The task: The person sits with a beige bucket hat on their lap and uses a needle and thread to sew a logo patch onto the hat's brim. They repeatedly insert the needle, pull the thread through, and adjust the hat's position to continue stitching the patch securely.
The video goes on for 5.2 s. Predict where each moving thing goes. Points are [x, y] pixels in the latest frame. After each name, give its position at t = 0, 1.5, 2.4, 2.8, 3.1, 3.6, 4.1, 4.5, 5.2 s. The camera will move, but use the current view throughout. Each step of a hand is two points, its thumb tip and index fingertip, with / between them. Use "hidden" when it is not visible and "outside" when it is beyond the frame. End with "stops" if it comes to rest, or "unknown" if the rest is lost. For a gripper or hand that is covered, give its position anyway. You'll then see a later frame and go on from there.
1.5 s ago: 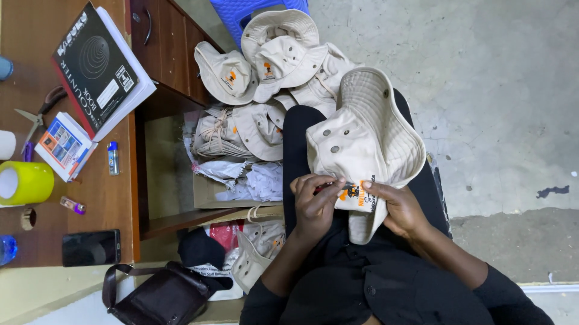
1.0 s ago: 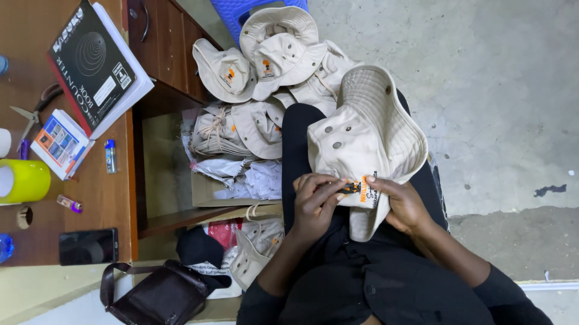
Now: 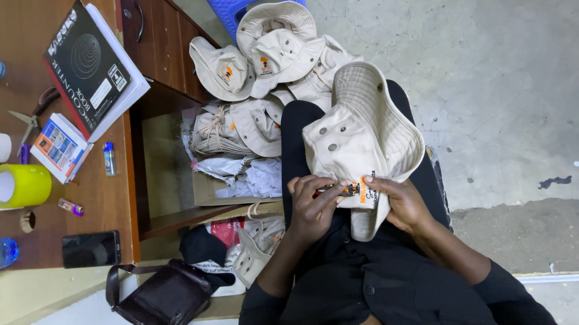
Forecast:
small red thread snips: [333, 190] [340, 199] stops
left hand: [341, 197]/[346, 182] [349, 203]/[348, 189] [357, 200]/[356, 186] [349, 197]/[354, 190] stops

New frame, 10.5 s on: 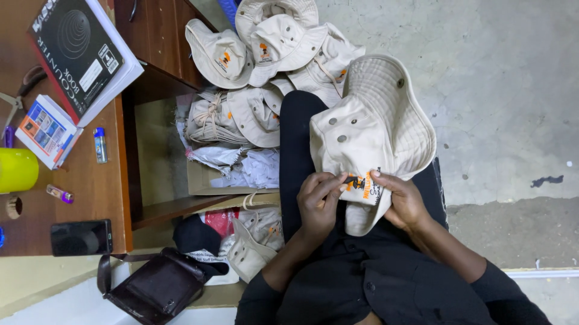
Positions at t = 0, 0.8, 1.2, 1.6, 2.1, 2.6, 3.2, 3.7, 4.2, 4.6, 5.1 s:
beige bucket hat with orange logo: [370, 141] [358, 132] [354, 126] [358, 118] [344, 107] [346, 102] [348, 107] [346, 108] stops
small red thread snips: [339, 184] hidden hidden hidden [331, 131] [333, 137] [333, 133] [331, 138] [332, 133] stops
left hand: [344, 182]/[345, 171] [347, 232]/[380, 235] [345, 158]/[355, 141] [315, 134]/[313, 117] [337, 138]/[338, 114] [338, 145]/[342, 131] [338, 142]/[342, 127] [335, 143]/[340, 138] [338, 141]/[343, 124] [336, 137]/[342, 125] [334, 135]/[344, 122]
right hand: [371, 178]/[365, 172] [376, 154]/[360, 150] [369, 143]/[362, 137] [365, 140]/[358, 135] [353, 119]/[349, 111] [353, 114]/[350, 114] [356, 122]/[353, 119] [355, 124]/[351, 120] [351, 136]/[349, 131] [353, 141]/[352, 140] [349, 141]/[351, 140]

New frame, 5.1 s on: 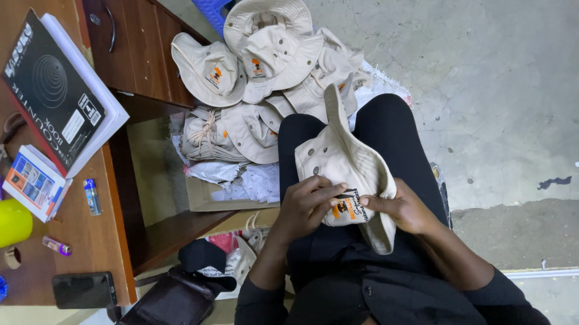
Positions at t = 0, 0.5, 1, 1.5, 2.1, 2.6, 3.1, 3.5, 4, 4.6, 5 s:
small red thread snips: [336, 193] [333, 192] [336, 193] [335, 191] [334, 192] [336, 194] [344, 207] [344, 206] stops
left hand: [337, 198]/[347, 183] [336, 200]/[344, 188] [338, 199]/[348, 185] [340, 199]/[346, 185] [336, 196]/[345, 189] [339, 202]/[341, 185] [344, 196]/[350, 193] [346, 204]/[345, 203] [348, 210]/[350, 190] [350, 208]/[353, 186] [345, 207]/[351, 186]
right hand: [354, 202]/[355, 200] [355, 201]/[355, 201] [355, 201]/[354, 200] [355, 201]/[355, 201] [352, 204]/[354, 203] [356, 201]/[356, 200] [359, 203]/[359, 204] [362, 199]/[360, 195] [365, 192]/[364, 180] [363, 194]/[363, 186] [364, 193]/[363, 187]

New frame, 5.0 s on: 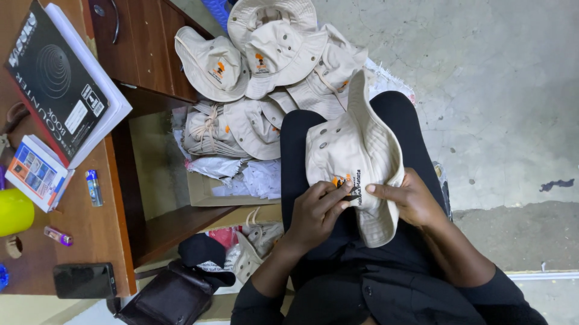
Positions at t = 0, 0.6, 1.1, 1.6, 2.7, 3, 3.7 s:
beige bucket hat with orange logo: [356, 163] [354, 163] [353, 165] [354, 167] [369, 84] [357, 142] [355, 140]
small red thread snips: [345, 197] [340, 189] [337, 191] [338, 194] hidden hidden [314, 170]
left hand: [346, 201]/[353, 180] [345, 198]/[356, 184] [344, 201]/[354, 189] [345, 203]/[356, 193] [263, 199]/[276, 193] [342, 172]/[350, 166] [334, 163]/[331, 168]
right hand: [365, 188]/[365, 181] [364, 183]/[363, 182] [362, 187]/[362, 185] [364, 190]/[364, 189] [370, 168]/[352, 159] [354, 197]/[348, 183] [364, 179]/[359, 175]

